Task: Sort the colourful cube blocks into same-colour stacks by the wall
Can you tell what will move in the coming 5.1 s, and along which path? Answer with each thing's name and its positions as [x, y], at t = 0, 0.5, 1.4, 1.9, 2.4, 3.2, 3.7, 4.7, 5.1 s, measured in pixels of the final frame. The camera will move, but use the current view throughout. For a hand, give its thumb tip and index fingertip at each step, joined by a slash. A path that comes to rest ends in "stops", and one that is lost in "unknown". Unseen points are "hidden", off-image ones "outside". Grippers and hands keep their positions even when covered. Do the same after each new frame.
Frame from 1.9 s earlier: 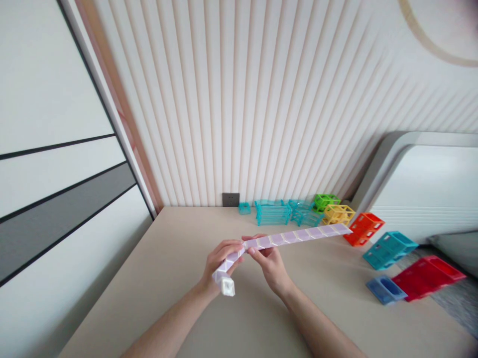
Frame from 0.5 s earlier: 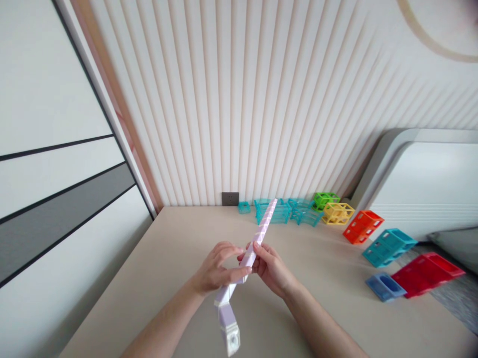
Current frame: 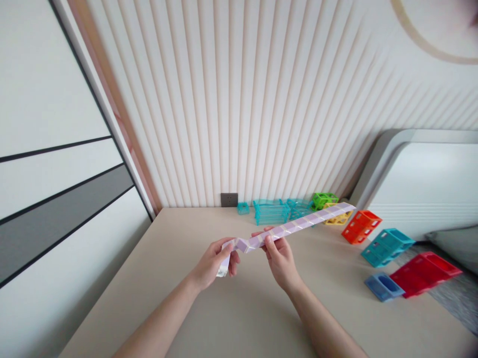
lilac and white twist snake puzzle: [269, 236] [276, 238] [268, 230] [279, 232] [290, 242] [254, 237] [250, 228] [241, 221] [232, 227]
left hand: [231, 242]/[241, 244] [238, 254]/[239, 240] [238, 265]/[231, 295] [243, 267]/[247, 279] [247, 261]/[249, 261] [246, 286]/[255, 296] [248, 281]/[252, 290] [251, 273]/[255, 270] [255, 280]/[251, 284]
right hand: [267, 237]/[265, 231] [253, 246]/[261, 236] [255, 263]/[249, 255] [249, 264]/[243, 254] [251, 255]/[246, 246] [251, 259]/[242, 252] [249, 257]/[244, 255] [244, 255]/[247, 247] [245, 257]/[242, 252]

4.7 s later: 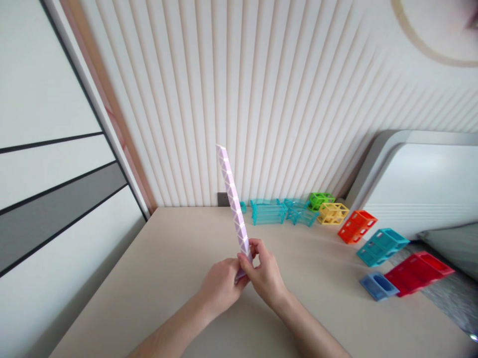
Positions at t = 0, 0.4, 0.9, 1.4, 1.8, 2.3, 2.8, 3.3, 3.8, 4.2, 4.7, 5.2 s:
lilac and white twist snake puzzle: [238, 221] [228, 227] [233, 251] [247, 274] [256, 274] [259, 260] [291, 255] [295, 260] [296, 263] [295, 259] [270, 248] [279, 232]
left hand: [248, 274]/[251, 270] [251, 280]/[247, 285] [245, 313]/[246, 314] [228, 354]/outside [248, 307]/[256, 319] [231, 284]/[247, 311] [242, 264]/[243, 263] [246, 264]/[242, 266] [243, 260]/[243, 265] [235, 253]/[246, 268] [234, 262]/[236, 298] [233, 259]/[235, 251]
right hand: [241, 255]/[243, 247] [242, 258]/[238, 252] [249, 282]/[229, 276] [256, 340]/[228, 317] [258, 346]/[237, 337] [255, 282]/[236, 272] [248, 258]/[245, 255] [247, 258]/[247, 256] [246, 256]/[247, 255] [247, 256]/[243, 249] [250, 273]/[240, 266] [241, 260]/[236, 255]

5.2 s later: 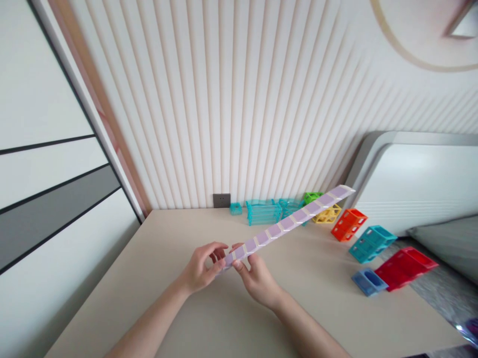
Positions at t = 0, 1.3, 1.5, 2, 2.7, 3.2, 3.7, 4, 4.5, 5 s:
lilac and white twist snake puzzle: [273, 232] [257, 253] [260, 250] [275, 244] [272, 244] [268, 238] [268, 237] [267, 236] [268, 235] [271, 234]
left hand: [227, 259]/[230, 252] [228, 259]/[229, 258] [232, 255]/[235, 255] [250, 247]/[251, 249] [222, 247]/[223, 245] [223, 241]/[225, 240] [222, 240]/[225, 238] [222, 240]/[225, 238] [221, 239]/[225, 236] [219, 239]/[225, 232]
right hand: [235, 260]/[230, 256] [234, 259]/[239, 274] [234, 259]/[239, 273] [237, 255]/[239, 267] [255, 244]/[253, 239] [255, 238]/[253, 237] [256, 236]/[254, 235] stops

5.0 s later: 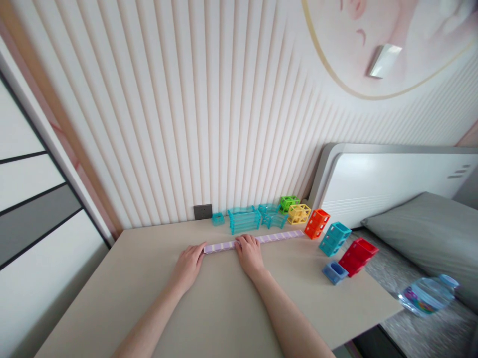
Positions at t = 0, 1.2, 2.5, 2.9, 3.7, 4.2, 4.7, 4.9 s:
lilac and white twist snake puzzle: [252, 241] [252, 240] [252, 240] [252, 240] [253, 241] [227, 259] [235, 261] [235, 264]
left hand: [201, 253]/[207, 245] [212, 292]/[213, 297] [211, 291]/[213, 295] [211, 290]/[213, 295] [213, 288]/[208, 298] [203, 273]/[202, 271] [202, 275]/[196, 274] [204, 280]/[198, 275]
right hand: [237, 242]/[235, 240] [217, 284]/[209, 287] [214, 282]/[207, 285] [214, 282]/[208, 285] [238, 247]/[231, 237] [221, 271]/[215, 261] [223, 267]/[220, 261] [224, 271]/[224, 267]

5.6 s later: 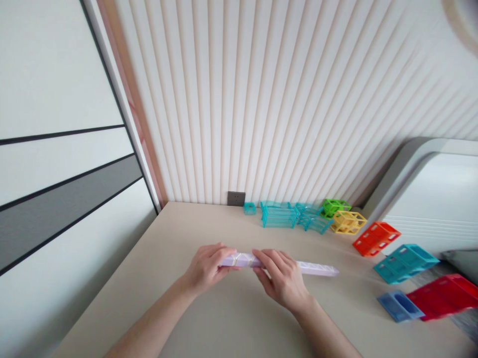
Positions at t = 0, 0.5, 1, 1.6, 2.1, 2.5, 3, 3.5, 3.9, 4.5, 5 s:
lilac and white twist snake puzzle: [261, 263] [242, 235] [254, 214] [244, 204] [249, 204] [234, 195] [237, 205] [242, 198] [226, 225] [240, 217] [232, 208]
left hand: [238, 266]/[235, 253] [214, 244]/[215, 223] [237, 210]/[245, 192] [225, 199]/[228, 196] [242, 201]/[246, 197] [224, 189]/[219, 201] [220, 185]/[220, 201] [215, 189]/[229, 190] [225, 196]/[228, 203] [225, 188]/[231, 203] [215, 185]/[223, 196]
right hand: [257, 268]/[252, 252] [237, 233]/[239, 243] [249, 198]/[247, 227] [253, 222]/[264, 233] [253, 219]/[243, 240] [251, 221]/[257, 225] [254, 227]/[252, 240] [264, 207]/[249, 228] [244, 215]/[242, 232] [254, 204]/[248, 214] [237, 233]/[236, 200]

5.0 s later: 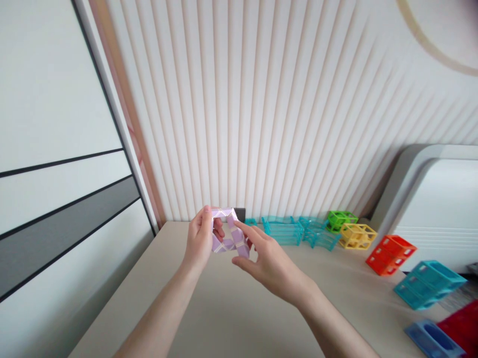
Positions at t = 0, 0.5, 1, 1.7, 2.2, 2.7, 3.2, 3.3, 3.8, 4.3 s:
lilac and white twist snake puzzle: [229, 232] [226, 234] [240, 236] [260, 243] [270, 262] [246, 255] [218, 234] [207, 229] [193, 230] [195, 232]
left hand: [211, 206]/[220, 216] [225, 219]/[223, 215] [234, 241]/[233, 240] [230, 228]/[233, 217] [237, 234]/[236, 232] [232, 224]/[221, 243] [212, 220]/[203, 231] [203, 220]/[196, 227] [192, 226]/[188, 226] [196, 220]/[196, 217]
right hand: [236, 258]/[233, 220] [245, 239]/[231, 224] [247, 237]/[240, 238] [261, 223]/[260, 237] [260, 236]/[263, 250] [242, 239]/[246, 251] [257, 222]/[252, 215] [265, 219]/[262, 215] [260, 229]/[256, 227] [316, 234]/[313, 227]

